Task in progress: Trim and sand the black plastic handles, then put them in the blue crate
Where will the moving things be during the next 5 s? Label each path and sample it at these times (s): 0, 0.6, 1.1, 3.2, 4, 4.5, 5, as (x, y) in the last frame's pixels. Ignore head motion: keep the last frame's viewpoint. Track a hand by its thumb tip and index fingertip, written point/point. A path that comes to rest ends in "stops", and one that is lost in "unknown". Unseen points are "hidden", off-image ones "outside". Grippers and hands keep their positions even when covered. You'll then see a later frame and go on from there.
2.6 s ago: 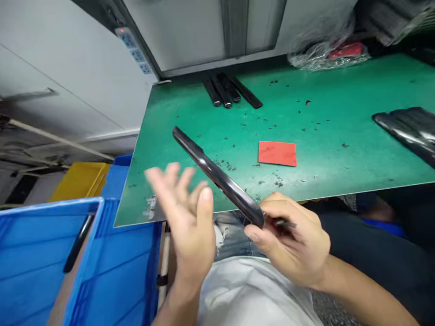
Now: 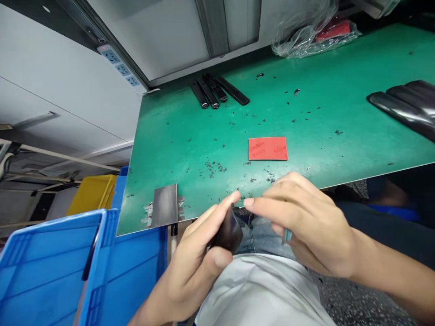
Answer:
black plastic handle: hidden (237, 245) (237, 241) (235, 237) (226, 217) (219, 204) (208, 208)
red trimming knife: (288, 232) (286, 204) (288, 207) (276, 230) (271, 242) (270, 243) (261, 244)
right hand: (272, 217)/(246, 204) (240, 266)/(265, 217) (237, 246)/(271, 223) (234, 263)/(257, 249) (231, 289)/(257, 260) (227, 275)/(257, 258) (235, 257)/(244, 252)

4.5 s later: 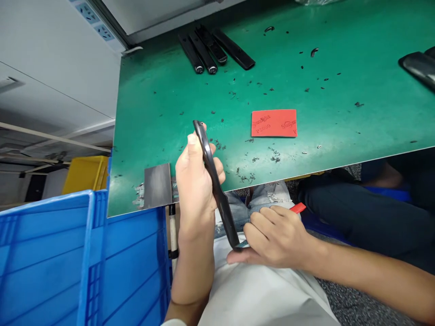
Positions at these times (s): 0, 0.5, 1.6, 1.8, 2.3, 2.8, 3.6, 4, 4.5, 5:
black plastic handle: (217, 186) (205, 190) (211, 222) (214, 224) (226, 234) (231, 255) hidden (247, 297) (246, 282) (246, 282)
red trimming knife: (273, 226) (267, 229) (303, 221) (307, 224) (321, 228) (360, 251) hidden (331, 254) (310, 228) (311, 223)
left hand: (197, 127)/(211, 128) (171, 136)/(186, 135) (221, 238)/(252, 227) (220, 238)/(254, 221) (234, 232)/(254, 213) unknown
right hand: (226, 259)/(258, 241) (236, 244)/(246, 237) outside/(271, 243) (227, 306)/(275, 249) (242, 289)/(281, 252) unknown

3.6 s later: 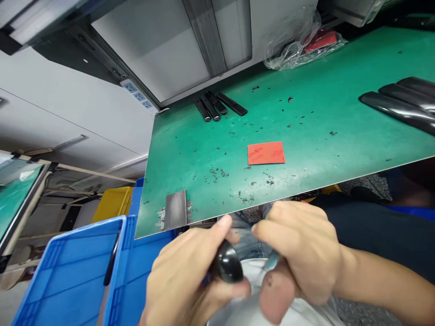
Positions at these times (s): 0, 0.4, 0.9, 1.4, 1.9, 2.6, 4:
black plastic handle: (226, 262) (229, 260) (232, 259) (233, 261) (236, 257) (232, 253) (230, 240)
red trimming knife: (280, 249) (275, 237) (271, 226) (272, 223) (274, 217) (268, 235) (268, 257)
right hand: (254, 277)/(259, 252) (239, 275)/(255, 237) (228, 277)/(258, 235) (229, 273)/(265, 237) (238, 252)/(260, 235) (234, 267)/(258, 255) (236, 295)/(259, 279)

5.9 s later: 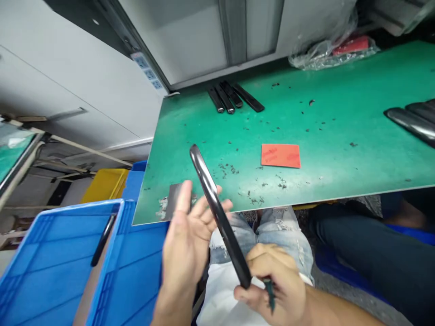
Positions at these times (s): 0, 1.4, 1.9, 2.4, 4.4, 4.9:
black plastic handle: (220, 216) (229, 203) (223, 211) (204, 205) (183, 201) (147, 218)
red trimming knife: (270, 290) (339, 126) stops
red sanding pad: (281, 156) (224, 295) (201, 293) (290, 169) hidden (264, 198)
left hand: (176, 209)/(186, 181) (224, 184)/(239, 174) (225, 195)/(236, 195) (196, 169)/(209, 170) (161, 185)/(178, 199) (123, 208)/(158, 222)
right hand: (235, 302)/(243, 291) (247, 285)/(216, 280) (228, 263)/(205, 259) (287, 172)/(264, 149) unknown

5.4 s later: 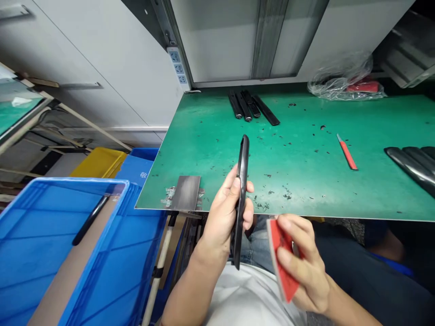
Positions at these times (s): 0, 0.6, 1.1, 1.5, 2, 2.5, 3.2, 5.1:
black plastic handle: (241, 201) (257, 209) (253, 233) (238, 230) (270, 230) (220, 222) (212, 176) (262, 223)
red sanding pad: (283, 259) (239, 283) (261, 174) (276, 187) (268, 211) (294, 166) (263, 160) (263, 160)
left hand: (243, 175)/(242, 165) (262, 201)/(267, 189) (251, 228)/(260, 220) (223, 216)/(247, 221) (257, 246)/(269, 218) (218, 223)/(232, 217) (155, 242)/(147, 233) (232, 175)/(249, 170)
right hand: (285, 270)/(280, 256) (253, 301)/(232, 283) (281, 188)/(258, 175) (313, 199)/(292, 166) (321, 237)/(297, 193) (296, 192)/(301, 155) (223, 198)/(210, 188) unknown

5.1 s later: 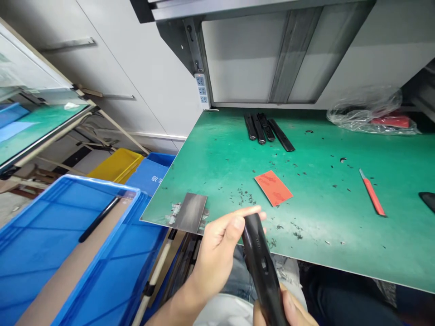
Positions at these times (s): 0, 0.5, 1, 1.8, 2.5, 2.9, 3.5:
black plastic handle: (266, 281) (276, 281) (257, 277) (217, 228) (221, 230) (211, 240) (245, 265)
left hand: (239, 214)/(257, 209) (243, 206)/(246, 212) (239, 234)/(242, 203) (220, 230)/(208, 199) (217, 227)/(217, 203) (205, 218)/(222, 208) (229, 252)/(250, 243)

